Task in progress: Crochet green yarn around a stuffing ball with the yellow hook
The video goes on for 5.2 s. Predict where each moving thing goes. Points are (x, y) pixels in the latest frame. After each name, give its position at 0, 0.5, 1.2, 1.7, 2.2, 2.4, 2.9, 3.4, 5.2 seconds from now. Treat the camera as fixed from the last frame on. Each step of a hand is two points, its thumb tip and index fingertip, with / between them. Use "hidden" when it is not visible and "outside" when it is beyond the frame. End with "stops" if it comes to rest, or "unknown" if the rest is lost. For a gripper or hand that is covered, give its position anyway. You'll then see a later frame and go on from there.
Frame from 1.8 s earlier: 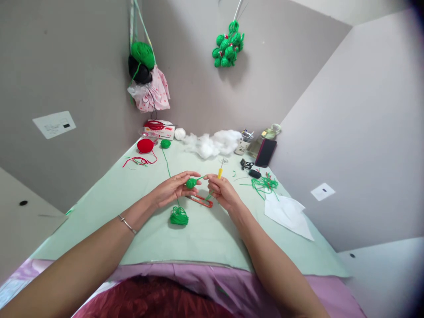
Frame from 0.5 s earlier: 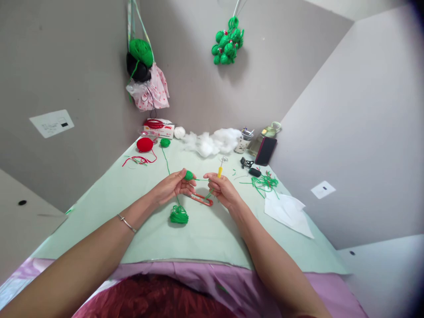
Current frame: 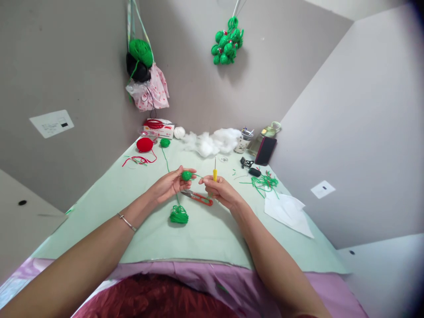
yellow crochet hook: (215, 176) (240, 164) (249, 164) (204, 179) (236, 178) (238, 181) (233, 197) (257, 185) (236, 185)
small green crocheted ball: (186, 176) (187, 178) hidden hidden (192, 187) stops
bunch of green yarn scraps: (264, 184) (264, 184) (264, 184) (264, 184) (264, 184) (264, 184) (264, 184) (264, 184) (274, 183)
left hand: (186, 168)/(194, 172) (191, 179)/(193, 174) (190, 177)/(192, 177) (191, 174)/(196, 176) (187, 172)/(192, 174) (186, 172)/(191, 173) (186, 172)/(191, 174) (186, 173)/(191, 175) (191, 177)/(194, 179)
right hand: (203, 180)/(201, 185) (227, 165)/(224, 169) (236, 164)/(233, 166) (195, 182)/(193, 189) (233, 180)/(233, 174) (232, 186)/(231, 180) (242, 196)/(227, 188) (263, 188)/(250, 178) (266, 175)/(266, 171)

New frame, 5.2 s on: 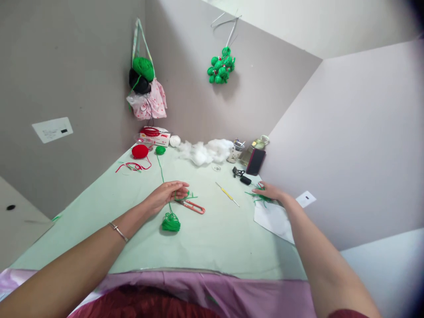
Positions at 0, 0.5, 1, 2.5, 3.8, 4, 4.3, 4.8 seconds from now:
small green crocheted ball: (185, 196) (185, 196) (185, 196) (185, 196) hidden hidden (227, 180) (225, 182)
bunch of green yarn scraps: (262, 193) (269, 180) hidden hidden hidden hidden hidden hidden
left hand: (185, 184)/(188, 187) (185, 185)/(188, 186) (184, 184)/(188, 186) (184, 185)/(189, 186) (203, 169)/(212, 176) (205, 178)/(212, 184) (187, 175)/(194, 178) (184, 205)/(187, 202)
right hand: (256, 184)/(256, 181) (264, 173)/(264, 172) unknown

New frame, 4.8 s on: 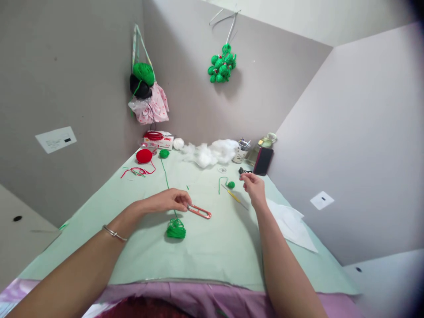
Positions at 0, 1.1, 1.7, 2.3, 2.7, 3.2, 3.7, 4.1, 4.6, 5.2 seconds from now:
loose green yarn bundle: (176, 230) (176, 230) (176, 230) (176, 228) (185, 205) (207, 192) (215, 187) (204, 200) (202, 191) (209, 193)
orange thread snips: (198, 211) (198, 211) (198, 211) (188, 206) (195, 206) (206, 207) (218, 207) stops
black plastic clip: (244, 172) (249, 145) (243, 143) stops
left hand: (189, 211)/(192, 208) (187, 200)/(188, 203) (185, 203)/(190, 204) (174, 239)/(181, 223) (188, 197)/(184, 201) (190, 190)/(189, 202) (149, 168)/(146, 158) (195, 195)/(197, 190) (163, 170)/(164, 173) (144, 167)/(145, 166)
right hand: (243, 176)/(240, 176) (251, 148)/(255, 146) (247, 136)/(247, 138) (193, 214)/(186, 210) (192, 202)/(190, 189) (206, 188)/(206, 188) (215, 184)/(218, 186) (201, 196)/(199, 195) (204, 193)/(206, 193) (207, 194)/(208, 192)

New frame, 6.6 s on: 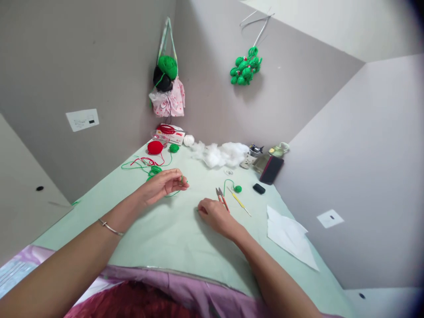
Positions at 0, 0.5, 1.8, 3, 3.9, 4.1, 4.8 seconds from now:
yellow crochet hook: (238, 201) (238, 196) (245, 195) (235, 197) (233, 194) (235, 196) (240, 192)
left hand: (183, 174)/(179, 181) (191, 181)/(186, 189) (208, 197)/(215, 191) (210, 197)/(205, 200) (212, 206)/(209, 206) (211, 198)/(207, 201) (209, 192)/(205, 196)
right hand: (206, 211)/(202, 214) (243, 201)/(238, 196) (218, 190)/(217, 190) (212, 195)/(214, 196) (219, 189)/(215, 196) (237, 182)/(223, 193) (231, 187)/(222, 192)

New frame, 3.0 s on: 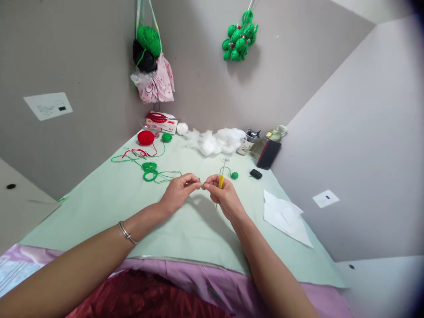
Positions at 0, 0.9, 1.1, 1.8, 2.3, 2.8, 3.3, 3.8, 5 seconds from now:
yellow crochet hook: (221, 181) (221, 178) (223, 181) (227, 177) (230, 182) (232, 179) (246, 176) (265, 183) (311, 201)
left hand: (203, 185)/(199, 189) (206, 194)/(204, 195) (204, 186)/(201, 189) (202, 180)/(198, 184) (199, 177)/(197, 181) (198, 175)/(196, 180) (199, 175)/(196, 179) (201, 176)/(197, 181) (202, 179)/(198, 182)
right hand: (205, 182)/(208, 184) (213, 176)/(210, 184) (231, 167)/(217, 181) (224, 173)/(216, 179) (215, 179)/(212, 181) (216, 179)/(212, 180) (234, 177)/(226, 176) (239, 191)/(229, 185) (225, 207)/(208, 208)

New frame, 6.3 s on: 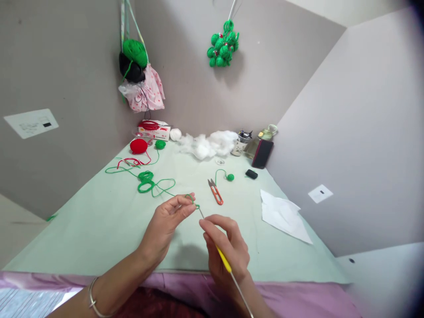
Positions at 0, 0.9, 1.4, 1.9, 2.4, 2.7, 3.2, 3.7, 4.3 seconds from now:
yellow crochet hook: (224, 260) (244, 220) (227, 215) (247, 212) (250, 212) (254, 219) (254, 226) (253, 239) (262, 232)
left hand: (197, 205)/(190, 210) (199, 216)/(196, 227) (198, 217)/(199, 227) (191, 202)/(184, 200) unknown
right hand: (208, 235)/(199, 221) (232, 218)/(217, 219) (216, 213)/(209, 214) (243, 210)/(239, 214) (245, 209)/(241, 213) (243, 216)/(236, 222) (241, 224)/(235, 230) (230, 228)/(223, 230) (237, 224)/(229, 223)

